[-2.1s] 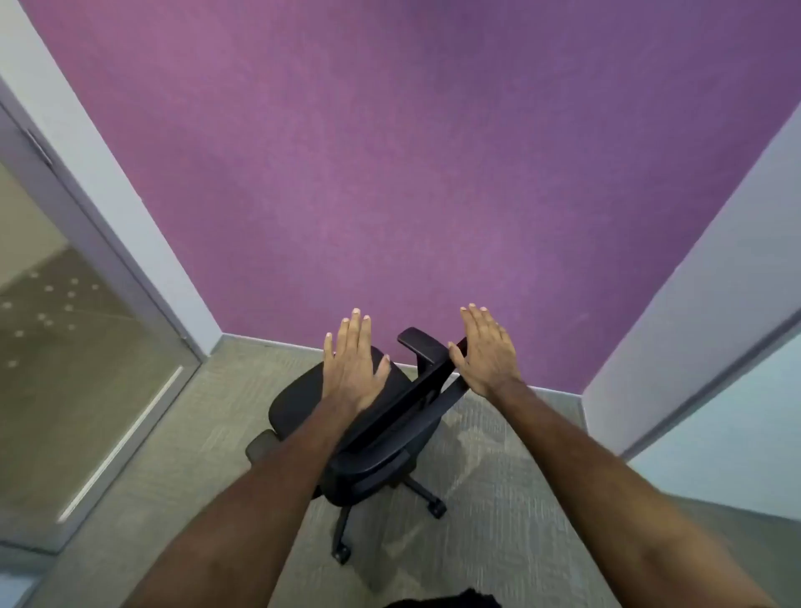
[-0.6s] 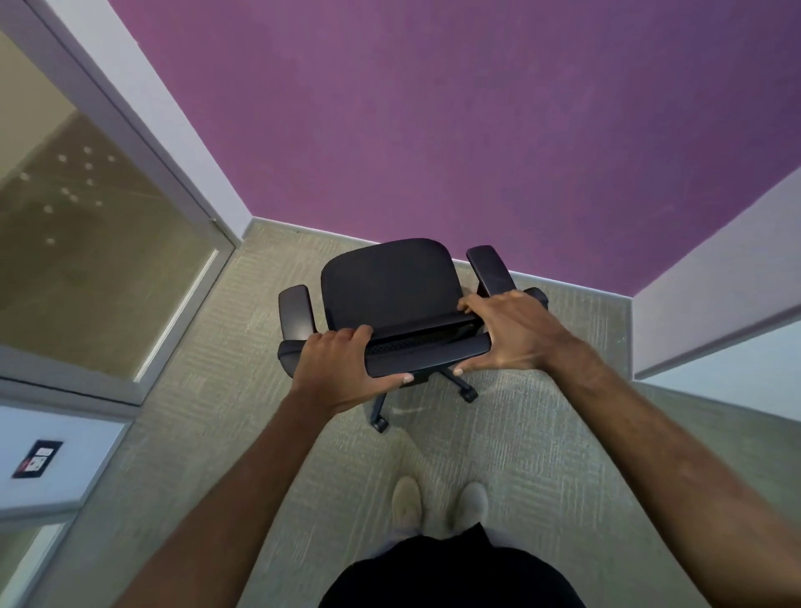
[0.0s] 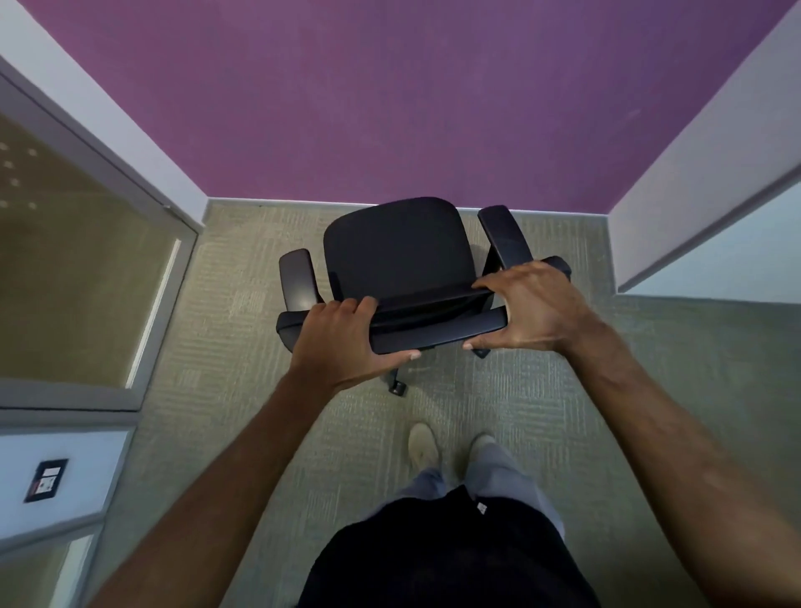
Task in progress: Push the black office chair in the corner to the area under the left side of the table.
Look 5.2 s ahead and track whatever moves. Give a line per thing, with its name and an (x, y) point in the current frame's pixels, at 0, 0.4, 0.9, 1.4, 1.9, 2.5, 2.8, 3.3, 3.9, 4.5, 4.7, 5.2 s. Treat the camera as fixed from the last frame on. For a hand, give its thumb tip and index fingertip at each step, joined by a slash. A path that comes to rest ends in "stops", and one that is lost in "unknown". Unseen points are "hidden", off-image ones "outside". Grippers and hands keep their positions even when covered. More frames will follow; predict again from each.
black office chair: (411, 295) (458, 333) (561, 429) (679, 475) (787, 436) outside outside outside outside outside outside outside
left hand: (416, 354)/(372, 314) (461, 422)/(417, 358) (555, 554)/(510, 450) (656, 586)/(621, 467) (767, 466)/(760, 390) outside outside outside outside outside outside outside
right hand: (462, 346)/(473, 292) (513, 426)/(531, 357) (619, 581)/(647, 496) outside/(767, 577) outside outside outside outside outside outside outside outside

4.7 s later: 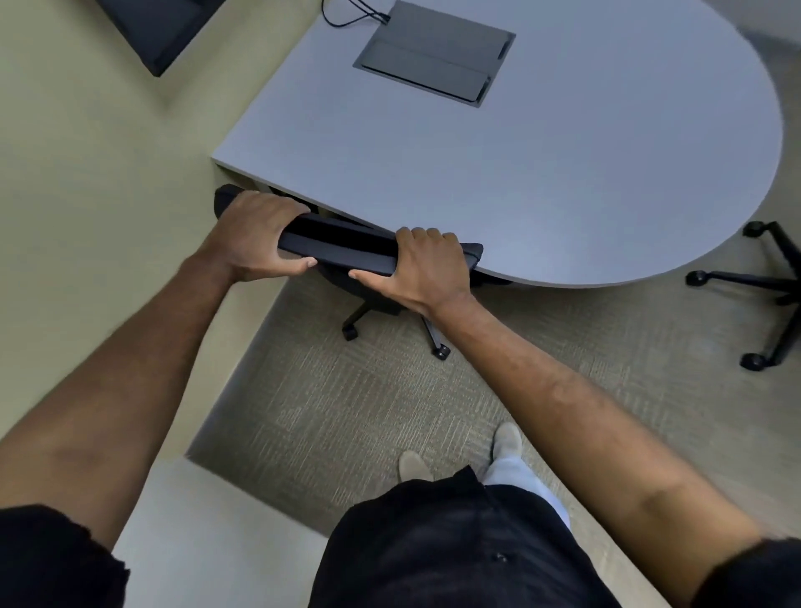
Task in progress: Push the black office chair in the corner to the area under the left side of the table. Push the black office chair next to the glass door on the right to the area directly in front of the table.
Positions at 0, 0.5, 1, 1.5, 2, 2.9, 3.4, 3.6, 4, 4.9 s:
black office chair: (363, 257) (338, 236) (337, 226) (542, 235) stops
black office chair: (776, 288) (776, 288) (776, 288) (776, 288) (776, 288) (776, 288) (776, 288) outside outside outside
left hand: (312, 260)/(301, 214) (307, 218)/(279, 179) (307, 218)/(282, 184) (402, 231)/(383, 198) (641, 296)/(629, 261) outside outside outside outside outside
right hand: (353, 270)/(410, 255) (310, 230)/(367, 227) (323, 239)/(358, 217) (481, 293)/(509, 252) (701, 376)/(735, 349) outside outside outside outside outside

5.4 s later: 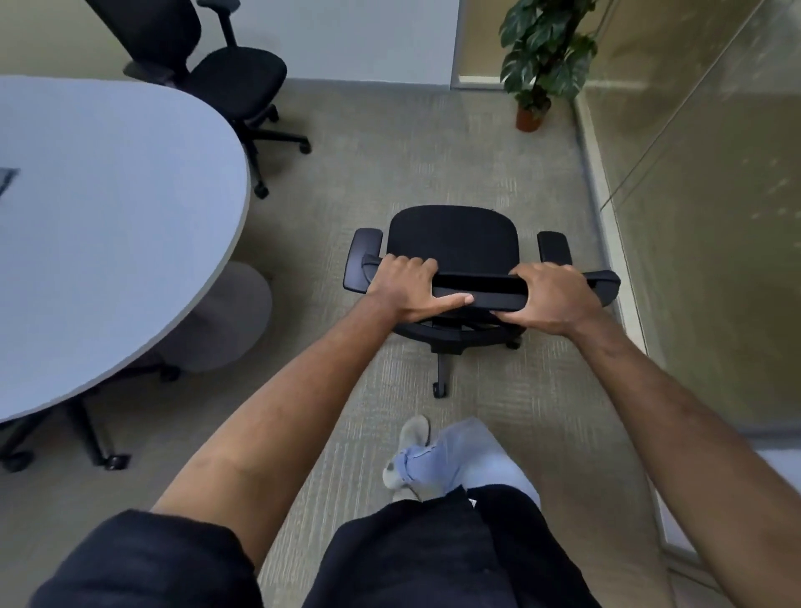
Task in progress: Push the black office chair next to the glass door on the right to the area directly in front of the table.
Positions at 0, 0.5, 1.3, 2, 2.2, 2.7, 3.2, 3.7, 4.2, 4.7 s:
black office chair: (453, 282) (439, 293) (400, 300) (364, 296) (356, 293) (351, 282) (349, 283) (340, 275) (321, 268) (319, 273)
left hand: (468, 298)/(422, 284) (500, 334)/(440, 323) (510, 304)/(452, 325) (471, 246)/(426, 282) (462, 233)/(417, 273) (449, 214)/(410, 255) (439, 242)/(392, 273) (423, 225)/(374, 260) (397, 205)/(352, 244) (396, 213)/(354, 256)
right hand: (487, 310)/(507, 282) (525, 327)/(519, 289) (515, 283)/(493, 255) (469, 228)/(436, 213) (454, 219)/(422, 206) (442, 205)/(406, 192) (449, 218)/(413, 206) (428, 212)/(398, 196) (398, 201)/(366, 182) (398, 201)/(371, 190)

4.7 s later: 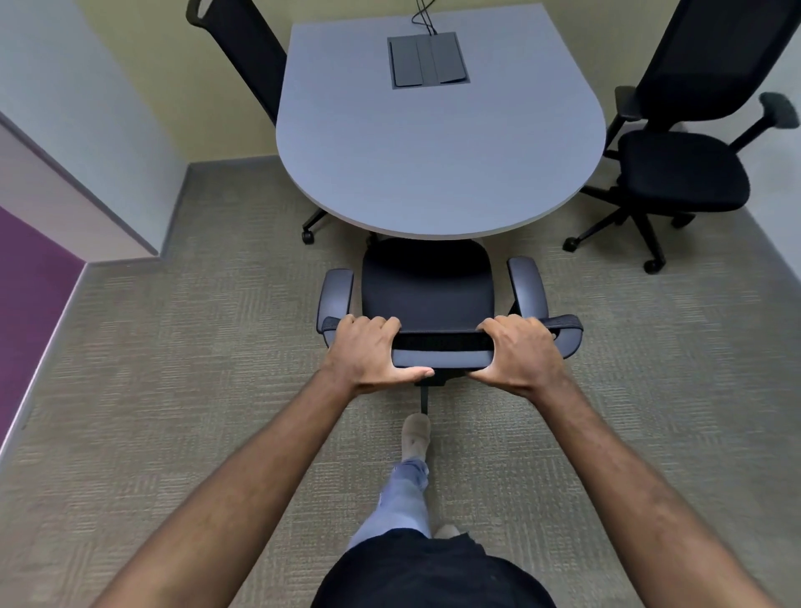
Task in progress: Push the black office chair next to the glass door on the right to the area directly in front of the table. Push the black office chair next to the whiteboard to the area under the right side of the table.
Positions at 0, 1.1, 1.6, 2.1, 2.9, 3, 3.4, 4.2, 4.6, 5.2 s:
black office chair: (433, 320) (428, 319) (432, 310) (431, 286) (428, 275) (427, 275) (425, 273) (427, 277) (413, 278) (413, 278)
left hand: (431, 369)/(388, 339) (422, 385)/(377, 353) (434, 361)/(388, 333) (440, 293)/(398, 277) (433, 234)/(396, 221) (431, 233)/(394, 218) (428, 227)/(391, 214) (430, 243)/(407, 218) (493, 306)/(499, 265) (629, 302)/(632, 271)
right hand: (462, 370)/(483, 337) (455, 384)/(476, 355) (462, 361)/(484, 331) (466, 296)/(482, 272) (458, 239)/(480, 227) (457, 239)/(478, 225) (453, 232)/(473, 217) (458, 251)/(474, 221) (538, 302)/(568, 261) (694, 331)/(730, 306)

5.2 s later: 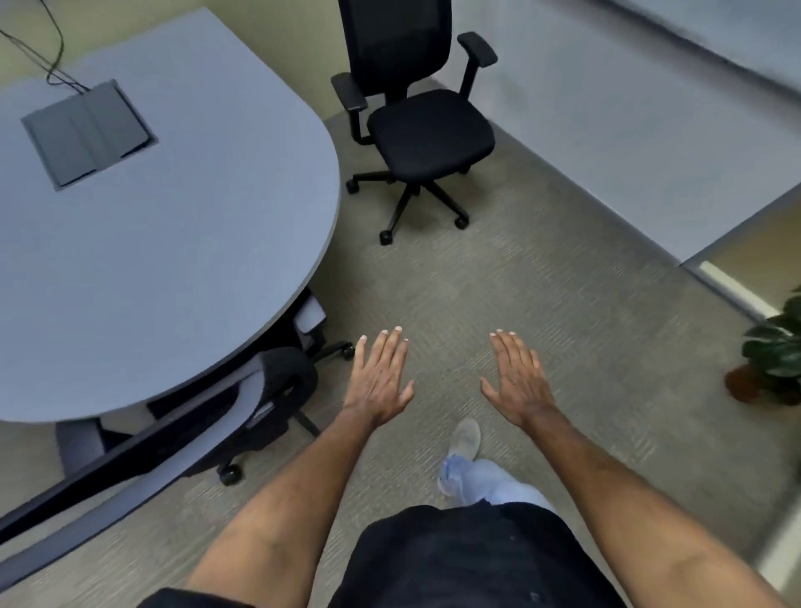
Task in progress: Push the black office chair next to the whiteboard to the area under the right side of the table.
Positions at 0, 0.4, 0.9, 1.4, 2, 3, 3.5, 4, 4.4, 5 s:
black office chair: (419, 110) (419, 110) (419, 110) (419, 110) (419, 110) (404, 85) (392, 92) (387, 112) (398, 115) (418, 106)
left hand: (414, 376)/(402, 334) (447, 264)/(427, 232) (448, 148)/(430, 123) (446, 66)/(426, 45) outside outside outside outside outside outside
right hand: (484, 371)/(501, 326) (532, 257)/(544, 216) (529, 144)/(536, 111) (508, 49)/(511, 21) outside outside outside outside outside/(375, 5) (454, 1)/(476, 15)

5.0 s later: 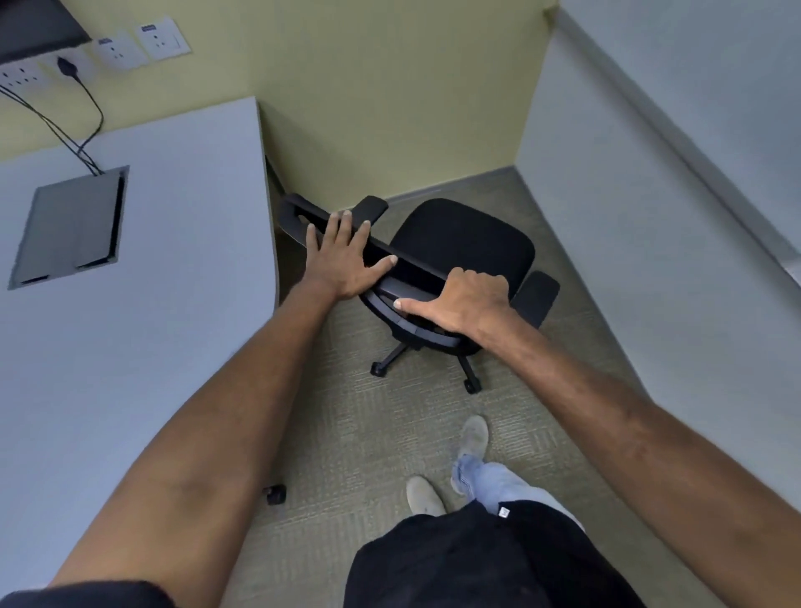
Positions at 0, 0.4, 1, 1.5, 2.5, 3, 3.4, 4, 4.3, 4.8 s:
black office chair: (432, 276) (439, 282) (452, 272) (435, 253) (353, 224) (326, 216) (308, 217) (293, 197) stops
left hand: (394, 255)/(365, 225) (438, 290)/(416, 253) (502, 282)/(451, 254) (521, 223)/(458, 224) (411, 133)/(369, 166) (359, 107)/(324, 147) (314, 91)/(288, 133) (304, 63)/(284, 106) (299, 58)/(279, 98) (300, 62)/(275, 98)
right hand: (393, 301)/(455, 293) (438, 302)/(476, 263) (544, 272)/(536, 236) (553, 205)/(533, 182) (425, 122)/(405, 108) (367, 100)/(344, 92) (320, 86)/(295, 83) (301, 63)/(276, 65) (295, 58)/(271, 60) (295, 55)/(270, 58)

